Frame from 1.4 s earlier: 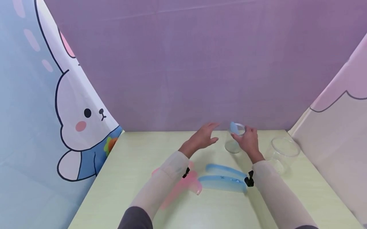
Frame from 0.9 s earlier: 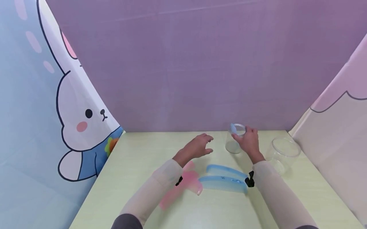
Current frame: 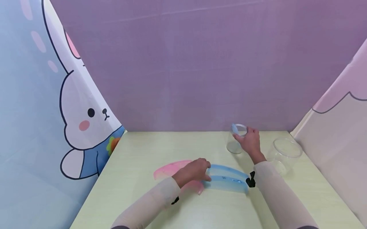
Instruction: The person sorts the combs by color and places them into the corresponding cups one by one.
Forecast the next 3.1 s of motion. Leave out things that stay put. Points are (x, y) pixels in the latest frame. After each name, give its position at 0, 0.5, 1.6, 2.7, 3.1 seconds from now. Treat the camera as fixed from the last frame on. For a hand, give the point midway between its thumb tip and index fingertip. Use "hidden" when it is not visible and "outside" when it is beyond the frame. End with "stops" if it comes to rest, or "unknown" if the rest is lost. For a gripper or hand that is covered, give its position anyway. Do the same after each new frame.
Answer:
blue comb with droplet pattern: (224, 183) (223, 186) (223, 189) (227, 177) (224, 173)
left hand: (209, 175) (204, 186) (201, 188) (208, 178) (203, 174)

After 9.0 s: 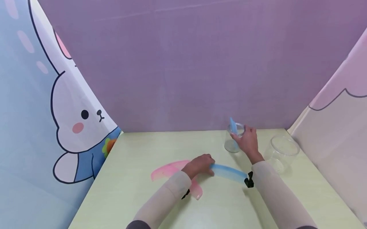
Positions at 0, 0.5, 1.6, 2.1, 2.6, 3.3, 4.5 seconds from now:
plain blue comb: (227, 172) (227, 172) (227, 170) (225, 168) (216, 162) (210, 150) (216, 130)
left hand: (211, 171) (208, 173) (207, 170) (205, 167) (199, 162) (193, 153) (197, 138)

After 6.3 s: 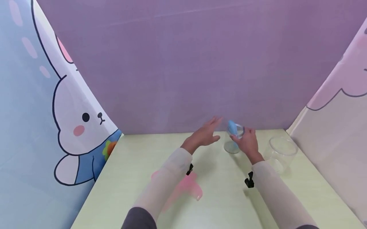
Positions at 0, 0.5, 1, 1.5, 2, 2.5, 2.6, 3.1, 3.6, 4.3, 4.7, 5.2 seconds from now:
pink comb: (189, 185) (189, 185) (189, 185) (189, 185) (181, 179) (182, 179) (183, 179) (185, 180) (185, 180) (186, 176) (192, 169) (205, 164)
left hand: (220, 127) (191, 136) (165, 159) (166, 169) (168, 172) (169, 173) (169, 173) (170, 175) (169, 176) (170, 173) (177, 169) (188, 163)
right hand: (237, 132) (239, 131) (265, 124) (279, 136) (282, 141) (284, 142) (284, 142) (285, 143) stops

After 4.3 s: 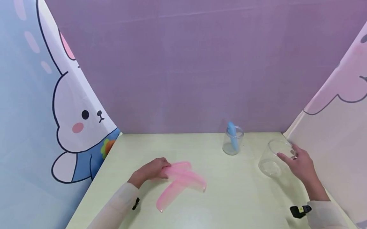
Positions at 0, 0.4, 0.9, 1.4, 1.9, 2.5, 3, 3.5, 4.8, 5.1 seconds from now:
pink comb: (185, 177) (192, 170) (205, 164) (220, 159) (236, 153) (251, 148) (256, 149) (266, 149) (275, 160) (275, 160)
left hand: (168, 173) (176, 169) (187, 164) (200, 160) (214, 156) (231, 154) (237, 153) (253, 147) (217, 153) (198, 157)

